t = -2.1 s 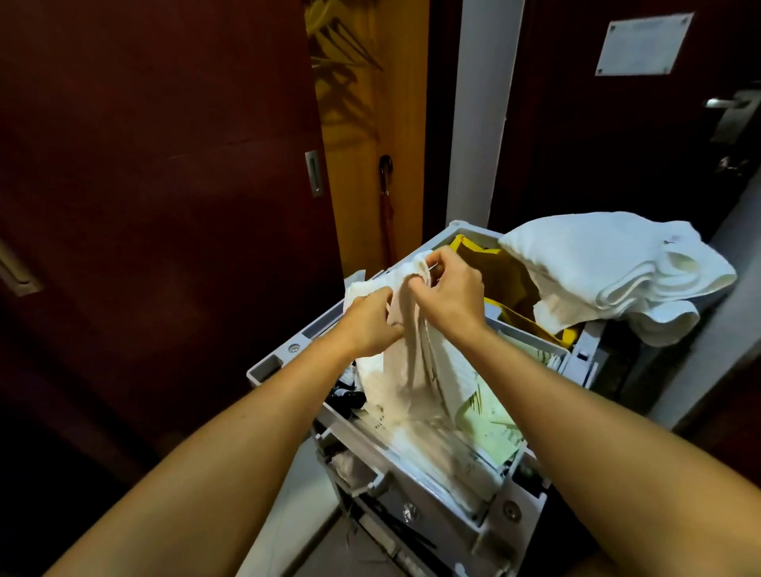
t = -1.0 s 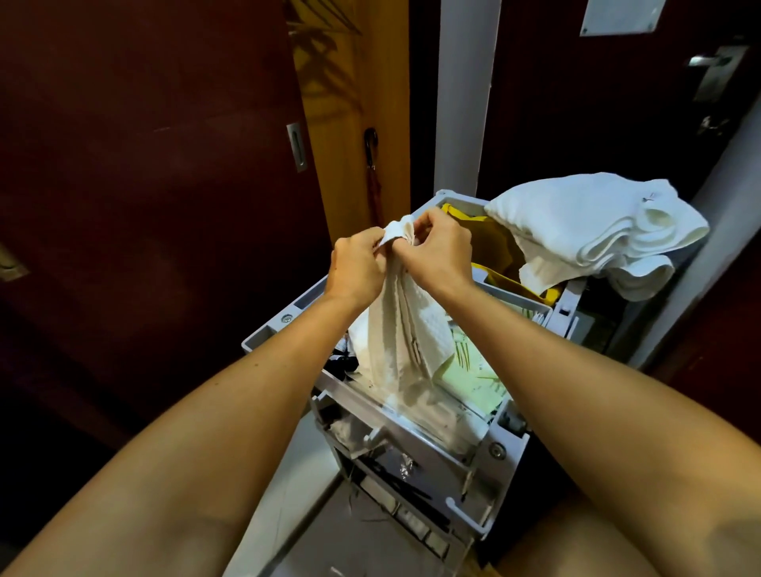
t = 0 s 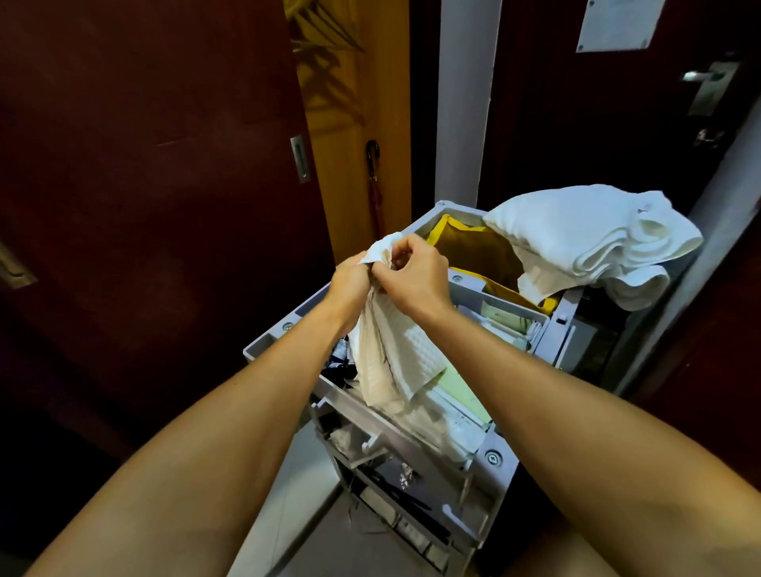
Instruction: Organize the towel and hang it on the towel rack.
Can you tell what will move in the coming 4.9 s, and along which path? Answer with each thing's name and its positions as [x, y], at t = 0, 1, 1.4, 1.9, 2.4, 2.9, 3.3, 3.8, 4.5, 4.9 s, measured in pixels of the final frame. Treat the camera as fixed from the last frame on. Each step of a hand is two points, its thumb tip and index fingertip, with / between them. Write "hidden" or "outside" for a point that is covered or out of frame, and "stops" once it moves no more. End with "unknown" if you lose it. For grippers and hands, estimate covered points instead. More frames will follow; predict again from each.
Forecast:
white quilted hand towel: [390, 339] [395, 339] [386, 314] [389, 341] [387, 343] [389, 337] [392, 342] [389, 306] [390, 304] [389, 298]
left hand: [379, 268]/[398, 258] [385, 266]/[407, 269] [315, 250]/[319, 259] [381, 256]/[397, 270] [383, 233]/[422, 267] [409, 242]/[444, 279] [411, 250]/[440, 282] [367, 279]/[366, 280] [367, 275]/[351, 261] [367, 266]/[362, 266]
right hand: [375, 266]/[385, 259] [387, 256]/[388, 272] [444, 238]/[444, 244] [397, 250]/[389, 258] [381, 272]/[389, 262] [406, 281]/[417, 279] [416, 283]/[429, 278] [393, 335]/[399, 328] [389, 322]/[395, 322] [381, 320]/[394, 320]

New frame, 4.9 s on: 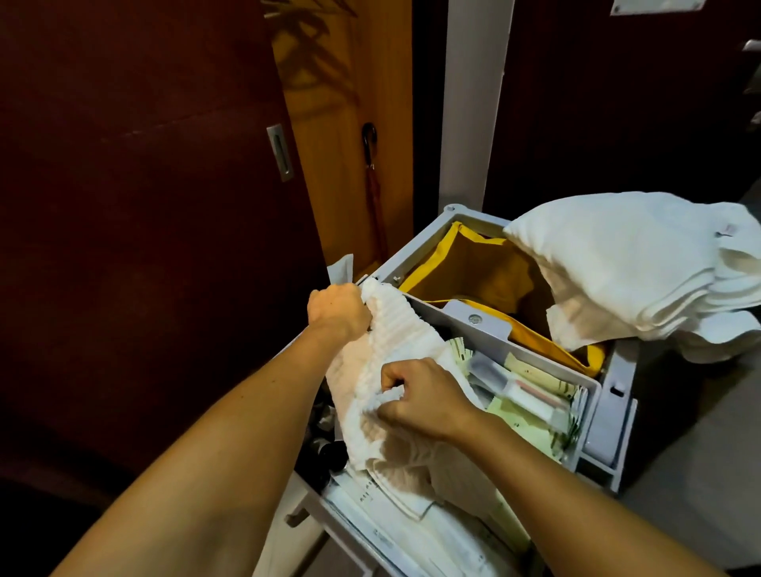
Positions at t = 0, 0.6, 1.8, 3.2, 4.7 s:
white quilted hand towel: [386, 357] [386, 331] [352, 302] [354, 320] [332, 288]
left hand: [359, 305]/[353, 304] [282, 242]/[280, 248] [129, 260]/[170, 252] [229, 216]/[239, 201] [218, 89]/[216, 81]
right hand: [376, 406]/[394, 399] [482, 243]/[483, 228] [515, 190]/[512, 175] [504, 294]/[514, 288] [440, 139]/[438, 152]

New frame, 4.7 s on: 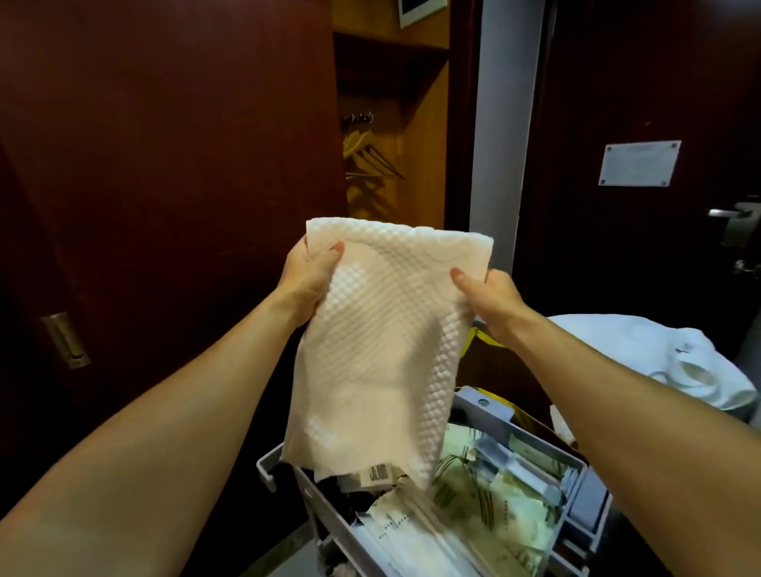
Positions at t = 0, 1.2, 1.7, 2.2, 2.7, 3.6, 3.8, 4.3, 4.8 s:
white quilted hand towel: [380, 351] [448, 530] outside hidden hidden hidden hidden hidden hidden
left hand: [340, 242]/[337, 237] [321, 314]/[317, 301] [431, 441]/[452, 517] outside unknown
right hand: [451, 271]/[451, 277] [585, 327]/[580, 334] outside unknown

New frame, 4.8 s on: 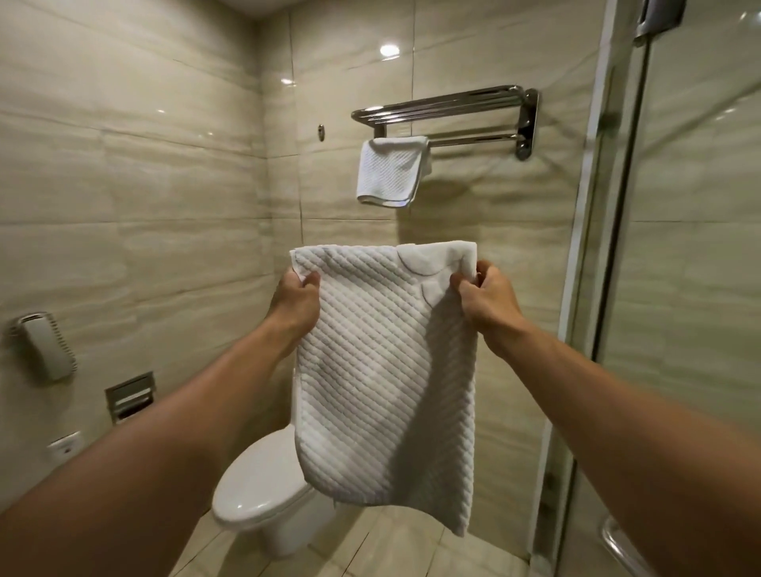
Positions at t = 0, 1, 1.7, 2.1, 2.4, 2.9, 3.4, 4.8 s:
white quilted hand towel: [384, 375] [424, 276] [459, 204] [464, 187] [471, 187] [468, 190] [465, 190] [462, 187]
left hand: [312, 268]/[317, 267] [392, 220]/[395, 216] [426, 155]/[426, 153] [431, 130]/[429, 134] [435, 125]/[428, 119] [471, 136]/[464, 136] [469, 135]/[464, 137] [433, 157]/[432, 159]
right hand: [456, 274]/[456, 272] [465, 225]/[466, 221] [494, 151]/[498, 149] [497, 128]/[502, 125] [498, 121]/[508, 119] [496, 133]/[516, 132] [486, 145]/[490, 132] [490, 144]/[495, 130]

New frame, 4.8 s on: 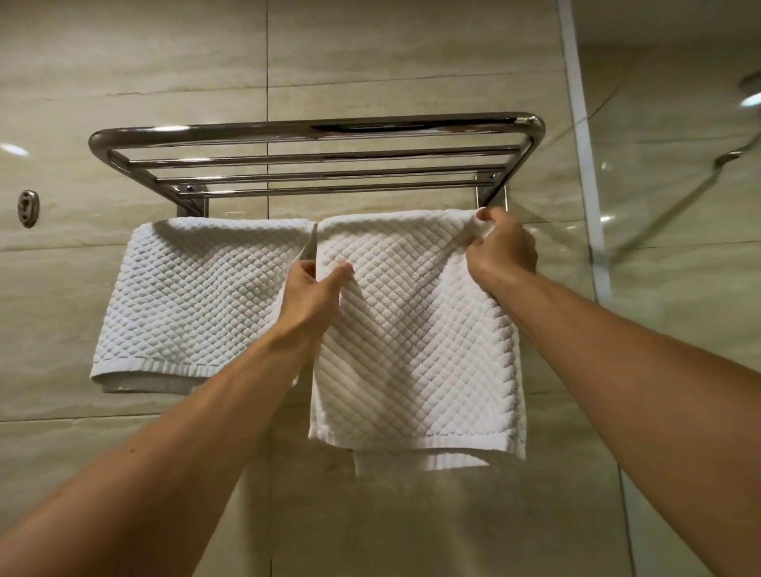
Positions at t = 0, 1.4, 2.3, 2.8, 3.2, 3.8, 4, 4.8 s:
white quilted hand towel: [416, 333] [406, 292] [410, 295] [417, 298] [424, 290] stops
left hand: [350, 264]/[341, 269] [358, 210]/[329, 202] [404, 259]/[383, 224] [417, 232]/[396, 205] [408, 296]/[401, 268] [305, 561]/[328, 499] outside unknown
right hand: [477, 241]/[481, 213] [472, 197]/[490, 192] [425, 271]/[451, 203] [445, 244]/[463, 202] [439, 297]/[443, 276] [490, 521]/[515, 514] outside unknown

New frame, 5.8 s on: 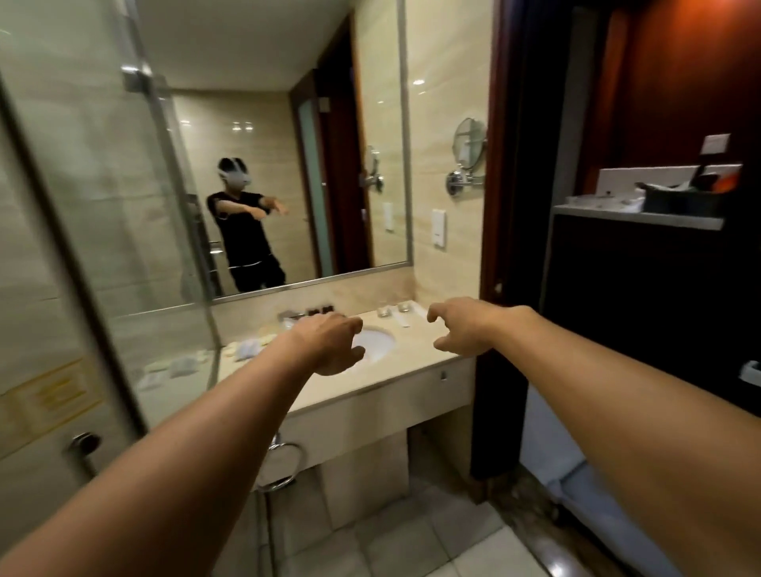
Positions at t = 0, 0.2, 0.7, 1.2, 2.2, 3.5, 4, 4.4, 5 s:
left hand: [363, 346]/[355, 329] [425, 328]/[417, 315] [530, 289]/[526, 280] [628, 278]/[630, 271] outside outside outside outside outside
right hand: [435, 342]/[427, 317] [475, 336]/[469, 315] [566, 303]/[566, 289] [653, 290]/[665, 281] outside outside outside outside outside

